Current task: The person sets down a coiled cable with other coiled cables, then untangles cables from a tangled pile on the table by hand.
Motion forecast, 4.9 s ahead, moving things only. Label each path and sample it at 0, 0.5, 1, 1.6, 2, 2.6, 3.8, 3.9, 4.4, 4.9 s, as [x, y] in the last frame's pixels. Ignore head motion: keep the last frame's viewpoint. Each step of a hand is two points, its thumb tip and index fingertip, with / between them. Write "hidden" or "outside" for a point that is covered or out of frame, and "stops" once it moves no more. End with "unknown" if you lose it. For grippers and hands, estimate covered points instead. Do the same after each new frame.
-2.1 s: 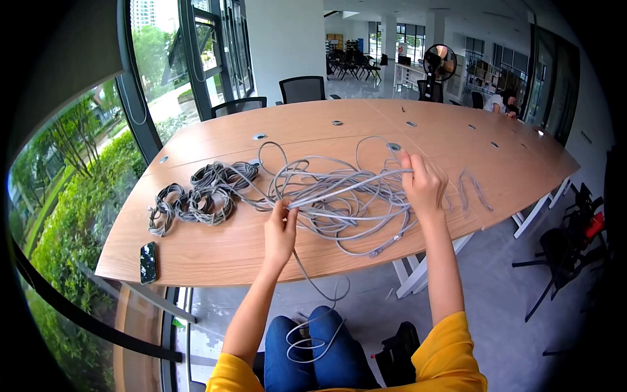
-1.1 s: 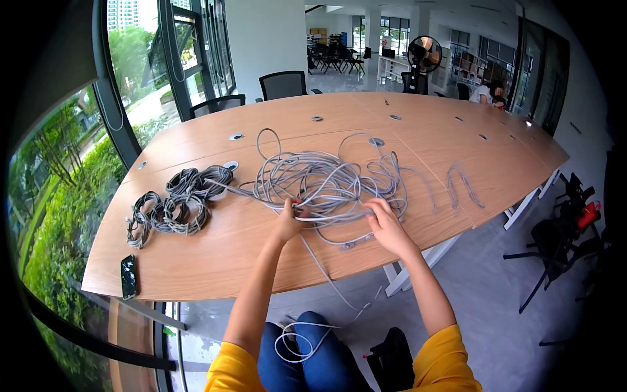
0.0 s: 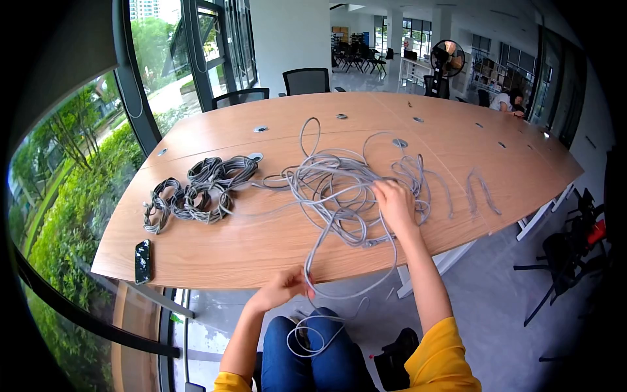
long gray cable: [318, 253] [320, 255] [216, 272] [219, 261] [251, 261] [258, 295] [300, 310] [311, 307] [295, 343] [326, 377]
left hand: [304, 281]/[309, 276] [315, 270]/[321, 269] [128, 304]/[151, 308] [147, 264]/[157, 253] [173, 258]/[189, 253] [163, 301]/[175, 308] [250, 334]/[272, 326] [266, 327]/[290, 314] [186, 352]/[197, 356] [301, 343]/[292, 321]
right hand: [375, 189]/[378, 186] [364, 190]/[369, 189] [384, 181]/[390, 188] [382, 190]/[383, 180] [318, 330]/[293, 315] [371, 245]/[382, 249] [275, 365]/[289, 345] [285, 349]/[291, 343] [503, 270]/[479, 278] outside

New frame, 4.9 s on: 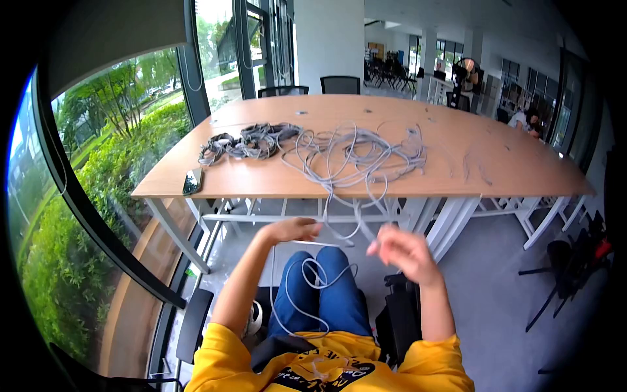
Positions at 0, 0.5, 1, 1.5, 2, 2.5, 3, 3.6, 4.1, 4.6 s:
long gray cable: [338, 240] [343, 243] [321, 209] [291, 177] [268, 183] [293, 170] [277, 168] [261, 165] [286, 173] [294, 176]
tangled pile of gray cables: [358, 154] [358, 154] [358, 154] [360, 146] [374, 152] [359, 131] [359, 131] [373, 131] [372, 130] [370, 143]
left hand: [320, 227]/[313, 224] [320, 222]/[322, 218] [318, 208]/[321, 217] [275, 194]/[284, 196] [205, 190]/[218, 186] [252, 166]/[269, 171] [228, 168]/[242, 178] [176, 172]/[194, 184] [239, 196]/[247, 199] [258, 164]/[269, 163]
right hand: [381, 250]/[376, 255] [414, 243]/[404, 239] [333, 172]/[338, 174] [393, 115]/[392, 123] [442, 124]/[440, 130] [356, 122]/[367, 111] [306, 174]/[308, 162] [375, 147]/[380, 129] [384, 157]/[381, 144] [300, 226]/[303, 205]

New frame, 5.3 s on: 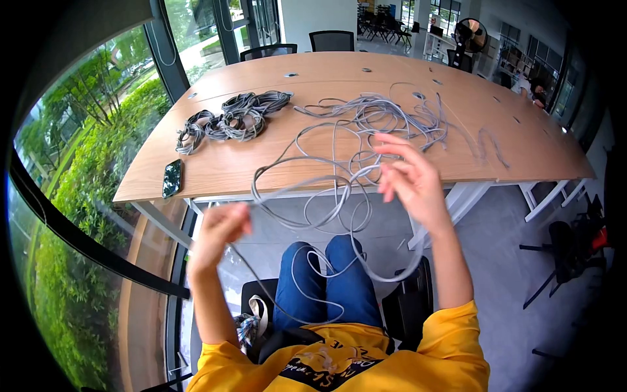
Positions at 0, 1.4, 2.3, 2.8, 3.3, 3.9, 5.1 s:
long gray cable: [318, 196] [329, 145] [315, 227] [342, 245] [303, 217] [276, 188] [234, 143]
left hand: [243, 205]/[249, 230] [127, 152]/[132, 163] [150, 251]/[154, 242] [355, 254]/[367, 257] [252, 167]/[265, 183] [207, 119]/[216, 127] [201, 102]/[216, 111]
right hand: [386, 167]/[380, 145] [525, 113]/[532, 127] [499, 94]/[502, 106] [496, 132]/[500, 140] [431, 237]/[417, 225] [343, 268]/[352, 263] [279, 286]/[272, 280]

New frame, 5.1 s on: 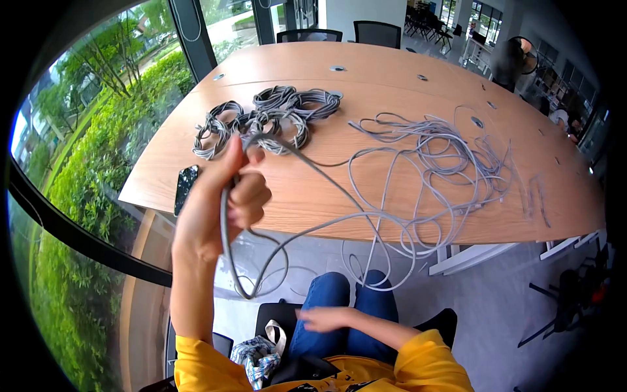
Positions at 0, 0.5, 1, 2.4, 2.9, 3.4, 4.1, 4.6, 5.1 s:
long gray cable: [289, 225] [369, 288] [333, 261] [364, 211] [364, 215] [405, 255] [392, 283] [363, 289] [323, 285]
tangled pile of gray cables: [441, 162] [441, 162] [441, 162] [469, 159] [472, 160] [480, 164] stops
left hand: [229, 136]/[257, 161] [362, 312]/[370, 275] [286, 285]/[293, 304] [251, 187]/[260, 204] [260, 216]/[277, 225] [379, 288]/[406, 242] [378, 295]/[383, 273] [346, 276]/[337, 258] [299, 283]/[324, 289]
right hand: [305, 328]/[297, 317] [361, 330]/[373, 325] [402, 320]/[395, 307] [460, 184]/[450, 203] [474, 198]/[469, 199] [410, 338]/[424, 310] [432, 310]/[433, 300] [378, 367]/[383, 353] [363, 263]/[370, 289]

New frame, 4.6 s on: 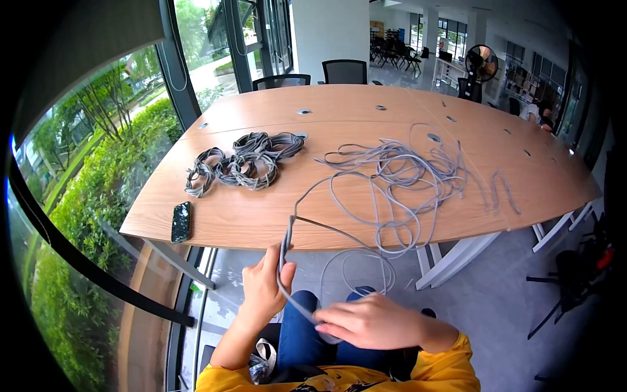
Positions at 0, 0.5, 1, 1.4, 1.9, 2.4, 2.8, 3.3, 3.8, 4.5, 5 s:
long gray cable: [304, 265] [275, 263] [284, 276] [280, 222] [265, 231] [265, 227] [273, 237] [270, 233] [297, 236] [312, 249] [286, 227]
tangled pile of gray cables: [402, 171] [402, 171] [402, 171] [402, 171] [402, 171] [402, 171] [402, 171] [402, 171] [402, 171] [402, 171] [415, 165]
left hand: [293, 258]/[286, 247] [255, 256]/[278, 268] [266, 254]/[286, 269] [294, 271]/[311, 310] [248, 251]/[271, 235] [270, 229]/[271, 222] [282, 226]/[284, 221] [227, 199]/[252, 209] [279, 262]/[299, 283] [273, 256]/[287, 248] [158, 246]/[173, 255]
right hand: [326, 329]/[327, 316] [301, 244]/[315, 270] [318, 293]/[322, 296] [318, 187]/[322, 186] [309, 197]/[313, 196] [300, 228]/[294, 217] [295, 230]/[294, 231] [324, 240]/[327, 256] [335, 177]/[360, 182] [353, 226]/[350, 211] [412, 186]/[417, 186]

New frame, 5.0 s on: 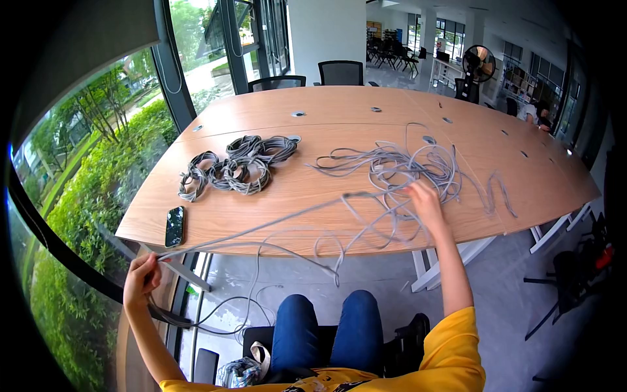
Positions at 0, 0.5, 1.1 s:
long gray cable: [274, 235] [270, 246] [270, 272]
left hand: [150, 253]/[165, 262] [111, 269]/[119, 273] [99, 320]/[106, 315]
right hand: [404, 192]/[409, 192] [456, 169]/[454, 184] [466, 169]/[463, 184]

